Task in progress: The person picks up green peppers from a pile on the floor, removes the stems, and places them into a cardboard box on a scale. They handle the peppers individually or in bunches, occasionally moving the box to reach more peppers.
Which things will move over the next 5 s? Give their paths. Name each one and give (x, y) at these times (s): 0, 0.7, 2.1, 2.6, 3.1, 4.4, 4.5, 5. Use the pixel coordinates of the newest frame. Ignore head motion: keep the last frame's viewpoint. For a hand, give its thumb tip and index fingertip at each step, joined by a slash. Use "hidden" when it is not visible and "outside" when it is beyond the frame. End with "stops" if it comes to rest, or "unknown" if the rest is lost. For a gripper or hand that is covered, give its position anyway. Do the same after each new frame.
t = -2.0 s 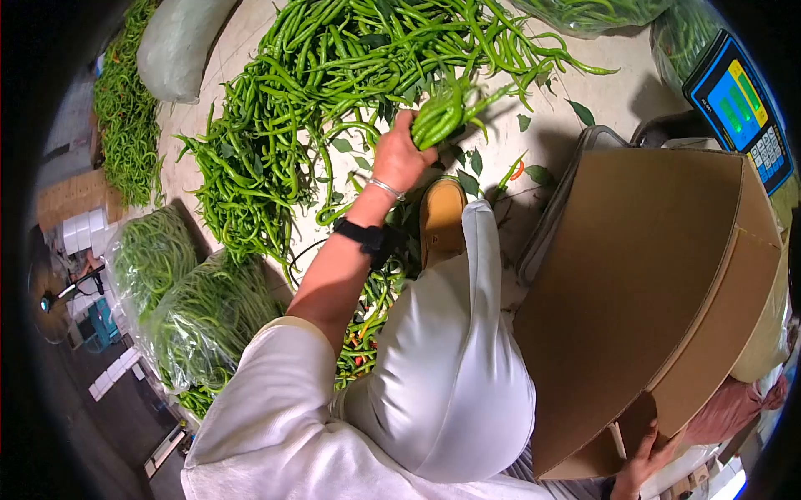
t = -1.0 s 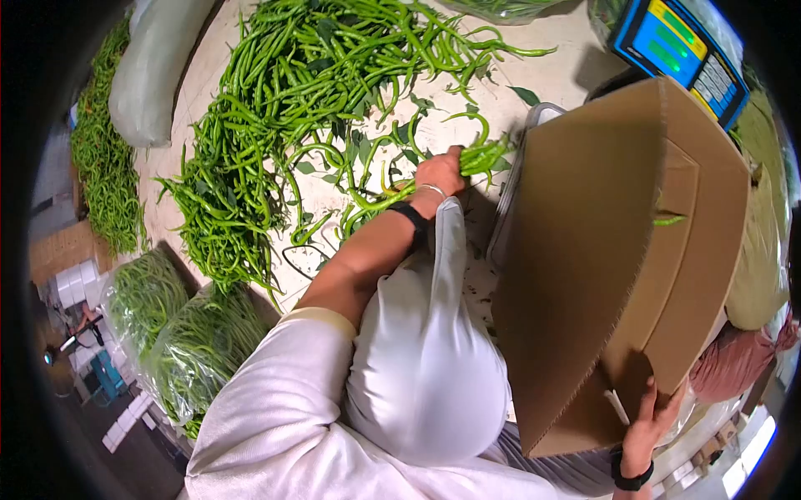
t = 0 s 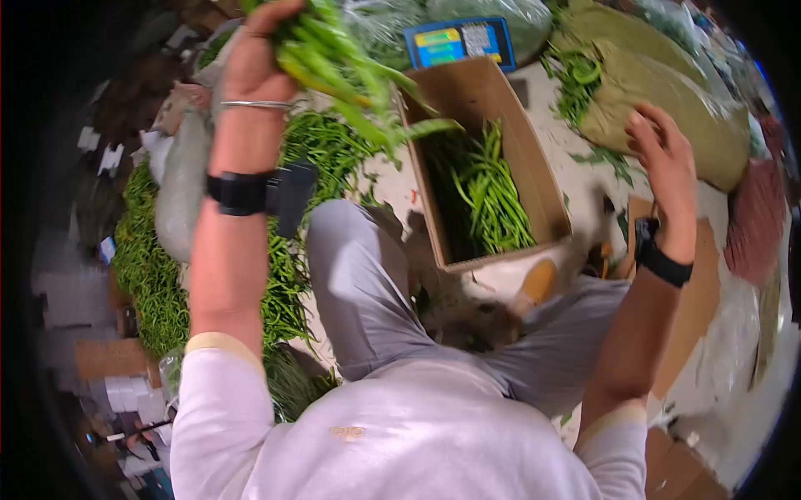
bunch of green peppers: (335, 65) (443, 115) (486, 187) (486, 187) (486, 187) hidden hidden hidden
curved yellow-green pepper: hidden (437, 160) (532, 141) (446, 141) (435, 168) hidden hidden hidden
left hand: outside (451, 93)/(456, 87) (428, 121)/(437, 119) (435, 110)/(460, 123) (441, 185)/(454, 204) (341, 317)/(341, 319) (341, 280)/(341, 278) (345, 259)/(337, 255)
right hand: (636, 115)/(639, 109) (571, 116)/(568, 103) (537, 140)/(536, 147) (494, 115)/(494, 112) (466, 123)/(459, 105) (509, 197)/(511, 157) (499, 197)/(503, 160) (490, 191)/(504, 167)

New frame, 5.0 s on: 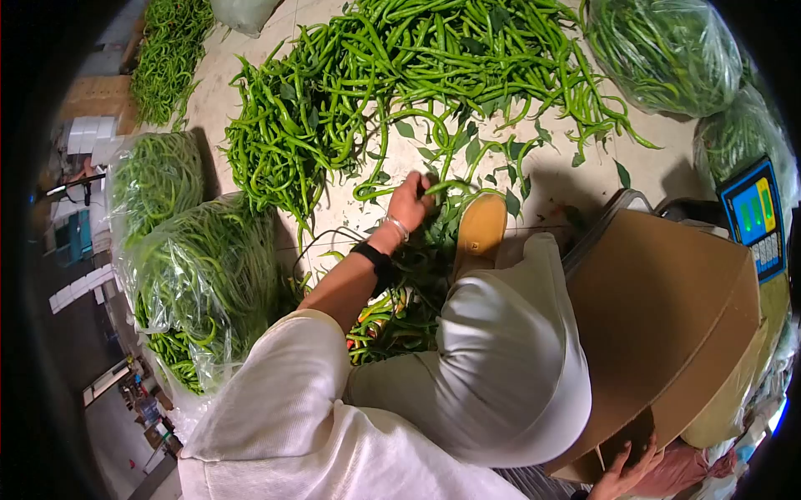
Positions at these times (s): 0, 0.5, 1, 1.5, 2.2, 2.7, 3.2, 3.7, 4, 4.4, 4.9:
tangled bunch of green peppers with leaves: (444, 186) (450, 154) (448, 166) (435, 116) (394, 133) (422, 122) (449, 134) (456, 139) (467, 108) (469, 58) (477, 98)
left hand: (430, 202)/(426, 188) (450, 166)/(438, 157) (440, 196)/(446, 168) (417, 127)/(425, 116) (385, 165)/(374, 151) (426, 144)/(422, 122) (457, 151)/(442, 148) (454, 165)/(440, 155) (458, 125)/(445, 107) (455, 74)/(455, 41) (466, 118)/(463, 81)
right hand: (633, 442)/(657, 431) (627, 435)/(648, 425) (626, 436)/(642, 428) (629, 432)/(641, 426) (631, 433)/(638, 427) (632, 433)/(639, 428) (634, 436)/(642, 427) (634, 437)/(643, 429) (632, 437)/(640, 430) (637, 436)/(643, 425) (631, 438)/(639, 430)

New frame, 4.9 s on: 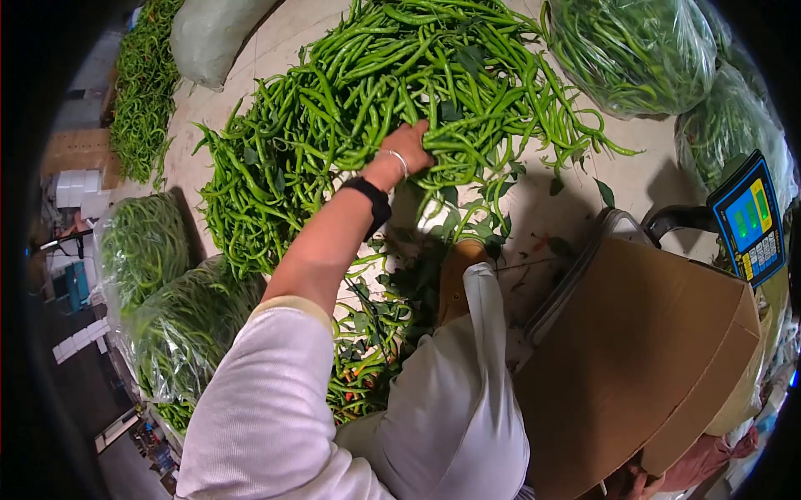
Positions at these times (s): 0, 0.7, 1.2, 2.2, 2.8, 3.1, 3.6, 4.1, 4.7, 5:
tangled bunch of green peppers with leaves: (441, 140) (450, 165) (445, 159) hidden hidden hidden hidden (759, 404) (733, 367) (709, 389)
left hand: (431, 165)/(424, 124) (446, 189)/(430, 141) (441, 187)/(425, 145) unknown
right hand: (629, 470)/(636, 463) (627, 472)/(636, 463) (633, 473)/(641, 467) (631, 497)/(639, 492) unknown

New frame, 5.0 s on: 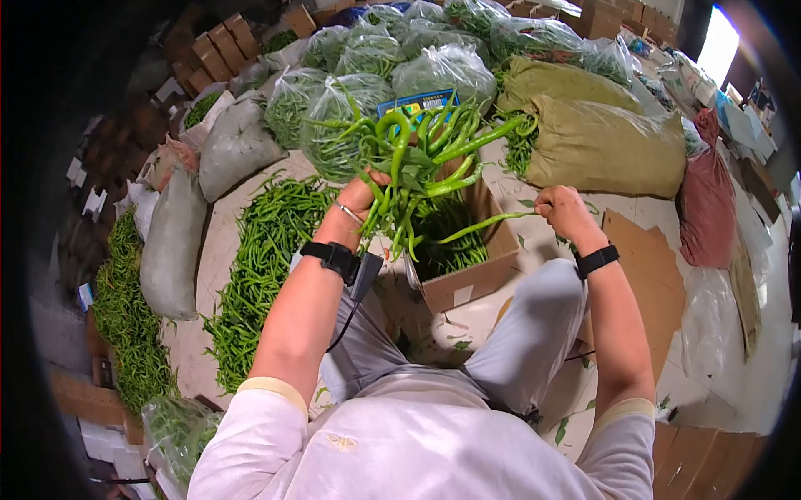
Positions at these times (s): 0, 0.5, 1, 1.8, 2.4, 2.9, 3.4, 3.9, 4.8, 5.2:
tangled bunch of green peppers with leaves: (411, 169) (438, 178) (432, 181) (441, 222) stops
leafy sprig of green peppers: hidden hidden hidden (448, 205) (454, 155) (405, 155) (406, 169) hidden hidden hidden
long green pepper: hidden hidden hidden hidden hidden hidden hidden hidden (431, 142) (467, 224)
left hand: (392, 182)/(397, 183) (427, 188)/(426, 182) (440, 188)/(434, 167) (440, 176)/(447, 135) (457, 181)/(456, 145) (424, 169)/(426, 169) (406, 116)/(407, 127) (420, 190)/(433, 184) (410, 107)/(408, 110) (450, 136)/(445, 143)
right hand: (540, 208)/(541, 208) (538, 204)/(538, 200) (457, 195)/(459, 187) (464, 161)/(459, 168) (494, 147)/(490, 143) (655, 181)/(651, 177) (548, 426)/(551, 416) (551, 398)/(555, 393) (564, 369)/(566, 363) (553, 240)/(568, 205)

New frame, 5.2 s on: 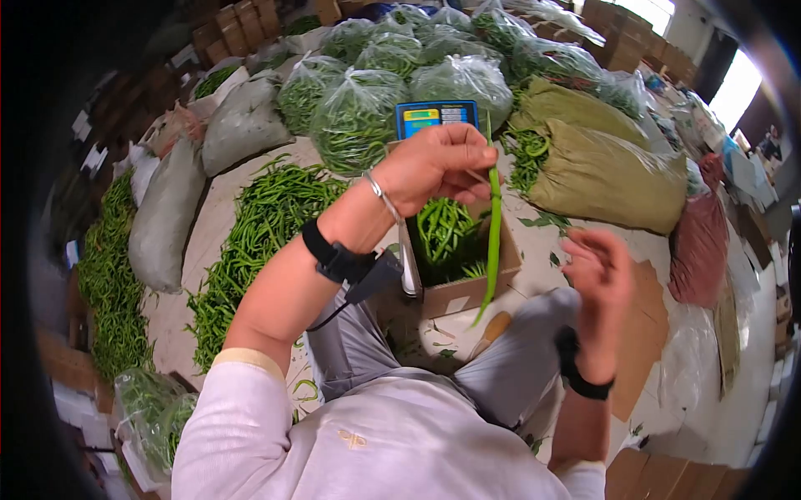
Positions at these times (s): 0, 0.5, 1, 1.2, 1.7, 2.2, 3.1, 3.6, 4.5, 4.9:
long green pepper: (493, 237) (500, 287) (483, 301) (468, 288) (474, 316) (502, 338) (483, 317) (512, 328) (466, 327) (445, 214)
left hand: (491, 150)/(483, 156) (484, 266)/(490, 255) (469, 271)/(482, 265) (461, 271)/(475, 268) (489, 288)/(497, 295) (506, 341)/(509, 342) (512, 332)/(515, 322) (514, 336)/(507, 330) (508, 291)/(508, 294) (434, 126)/(430, 124)
right hand: (571, 263)/(586, 233) (501, 276)/(505, 268) (521, 284)/(521, 281) (627, 273)/(611, 276) (587, 292)/(604, 260) (538, 345)/(540, 333) (560, 333)/(542, 344) (543, 343)/(547, 332) (654, 351)/(655, 349) (534, 429)/(544, 416)

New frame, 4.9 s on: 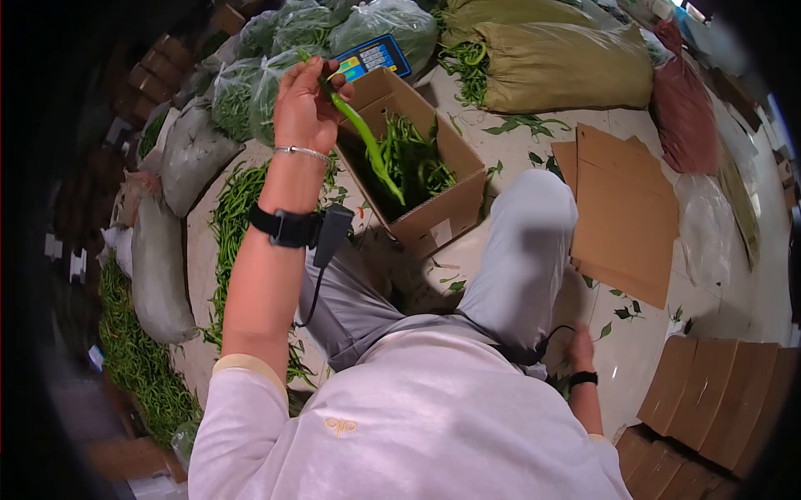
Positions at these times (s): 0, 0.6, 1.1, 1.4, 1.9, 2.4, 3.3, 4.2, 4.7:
curved green pepper: hidden hidden (350, 103) (377, 164) stops
straight green pepper: hidden hidden (494, 179) (494, 179) (494, 179) (494, 179) (462, 129) (514, 41) (373, 48)
slender wavy green pepper: (456, 125) (456, 125) (456, 125) (456, 125) (456, 125) (456, 125) (456, 125) (495, 64) (429, 72)
left hand: (316, 63)/(315, 64) (424, 120)/(418, 117) (392, 113)/(389, 92) (368, 180)/(378, 149) (316, 189)/(312, 172) (318, 188)/(313, 176) (319, 188)/(317, 180) (332, 187)/(332, 175) (313, 196)/(317, 180)
right hand: (568, 340)/(574, 323) (540, 372)/(543, 369) (547, 331)/(549, 329) (546, 300)/(548, 298) (525, 202)/(537, 178) (500, 183)/(493, 181) (473, 148)/(474, 142) (510, 82)/(497, 79) (403, 90)/(400, 95)

